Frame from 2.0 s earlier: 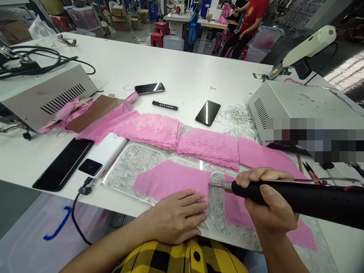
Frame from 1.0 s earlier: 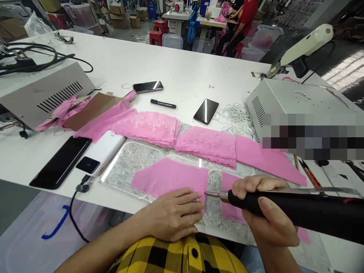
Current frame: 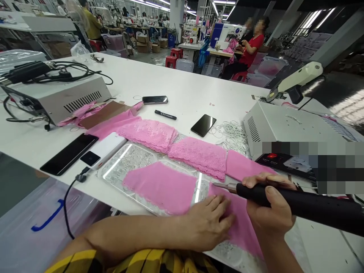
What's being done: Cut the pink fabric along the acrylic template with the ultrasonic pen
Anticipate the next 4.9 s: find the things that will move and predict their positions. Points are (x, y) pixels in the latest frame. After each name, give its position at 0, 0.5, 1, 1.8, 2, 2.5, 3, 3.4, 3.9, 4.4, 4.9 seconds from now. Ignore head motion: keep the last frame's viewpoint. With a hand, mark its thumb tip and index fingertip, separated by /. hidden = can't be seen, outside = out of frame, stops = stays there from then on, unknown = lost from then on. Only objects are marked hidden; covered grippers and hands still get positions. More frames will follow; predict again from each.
black ultrasonic pen: (296, 203) (279, 199) (280, 200) (301, 204) outside outside outside outside outside outside outside
left hand: (234, 237)/(235, 214) (235, 241)/(235, 216) (235, 243)/(234, 218) (232, 240)/(235, 215) (232, 238)/(235, 215) (249, 243)/(253, 219) (249, 243)/(253, 220) (249, 244)/(253, 220) (248, 242)/(254, 220) (247, 239)/(254, 219) (244, 237)/(254, 219)
right hand: (266, 188)/(269, 182) (261, 189)/(268, 182) (260, 187)/(266, 181) (268, 186)/(274, 183) (343, 210)/(353, 205) outside outside (359, 234)/outside outside outside outside

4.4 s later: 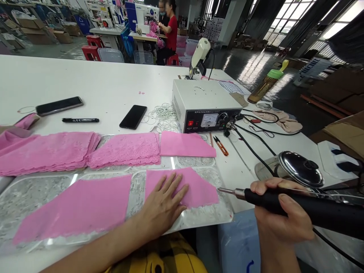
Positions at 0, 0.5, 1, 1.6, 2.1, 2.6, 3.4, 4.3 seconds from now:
black ultrasonic pen: (301, 206) (300, 205) (300, 204) (305, 212) (301, 208) (282, 194) (271, 186) (246, 175)
right hand: (280, 197)/(283, 190) (274, 194)/(278, 188) (273, 194)/(277, 187) (281, 200)/(285, 194) (277, 199)/(280, 195) (258, 186)/(263, 181) (248, 179)/(252, 174) (234, 170)/(239, 166)

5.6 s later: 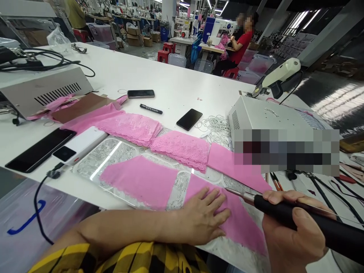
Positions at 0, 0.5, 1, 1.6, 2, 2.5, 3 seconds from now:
black ultrasonic pen: (307, 224) (289, 211) (284, 207) (271, 207) (279, 207) (273, 204) (252, 201)
left hand: (227, 237)/(230, 210) (200, 207)/(200, 188) (197, 207)/(198, 189) (185, 231)/(190, 214) (184, 233)/(191, 214) (184, 236)/(190, 215) (184, 238)/(189, 218)
right hand: (291, 211)/(299, 207) (261, 193)/(268, 189) (254, 190)/(261, 186) (254, 194)/(259, 189) (259, 195)/(265, 192) (256, 194)/(264, 191) (232, 188)/(236, 184)

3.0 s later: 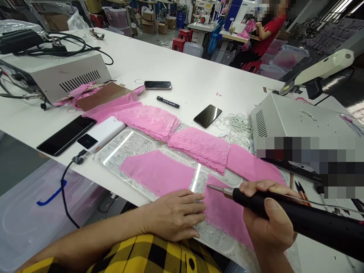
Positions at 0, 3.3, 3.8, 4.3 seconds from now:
pink lace-backed fabric panel: (158, 172) (161, 181) (157, 180) (164, 166)
pink lace-backed fabric panel: (233, 212) (169, 179) (165, 179) (171, 166)
left hand: (202, 237)/(206, 218) (128, 167)/(129, 168) (120, 174)/(128, 164) (128, 143)/(128, 147)
right hand: (265, 197)/(270, 193) (183, 212)/(183, 201) unknown

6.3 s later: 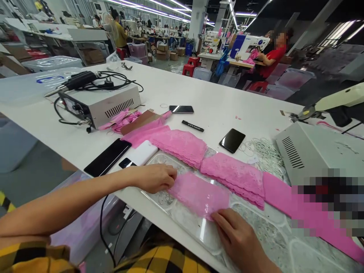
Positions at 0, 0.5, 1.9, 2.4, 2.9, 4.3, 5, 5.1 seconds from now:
sheer pink lace piece: (233, 171) (231, 168) (243, 165) (290, 229) (275, 252) (268, 245) hidden hidden
plain pink fabric piece: hidden hidden hidden hidden hidden (340, 217) outside outside
plain pink fabric piece: hidden hidden hidden hidden hidden (314, 206) (288, 257) (286, 256)
left hand: (167, 185)/(163, 193) (203, 170)/(202, 171) (249, 178)/(233, 173) (248, 211)/(247, 209) (245, 225)/(247, 229) (295, 199)/(289, 191) (246, 246)/(246, 254) (244, 247)/(244, 256)
right hand: (221, 222)/(210, 218) (219, 176)/(218, 175) (254, 158)/(250, 156) (355, 254)/(345, 263) outside (291, 204)/(294, 199) outside outside

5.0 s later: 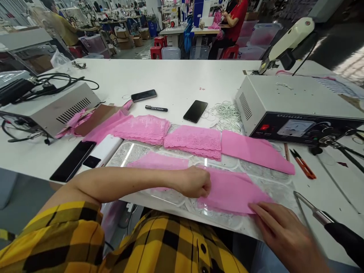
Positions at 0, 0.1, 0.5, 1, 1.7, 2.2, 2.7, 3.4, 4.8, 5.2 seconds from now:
plain pink fabric piece: (232, 192) (231, 192) (232, 192) (232, 194) (233, 196) (236, 195) (218, 195) stops
plain pink fabric piece: (232, 190) (231, 191) (232, 190) (233, 191) (236, 193) (238, 191) (227, 187) (158, 172) (161, 173) (161, 172)
left hand: (202, 194)/(202, 200) (202, 195)/(201, 202) (201, 194)/(200, 201) (202, 195)/(202, 200) (202, 195)/(202, 200) (212, 197)/(211, 199) (202, 196)/(204, 202) (164, 160)/(159, 168) (145, 160)/(144, 162) (144, 161)/(143, 163)
right hand: (258, 215)/(247, 205) (257, 216)/(247, 205) (259, 215)/(253, 212) (247, 218)/(241, 211) (218, 208)/(213, 208) (224, 202)/(221, 199) (255, 194)/(249, 188) (160, 168)/(152, 165) (179, 193)/(178, 197) (179, 171)/(181, 173)

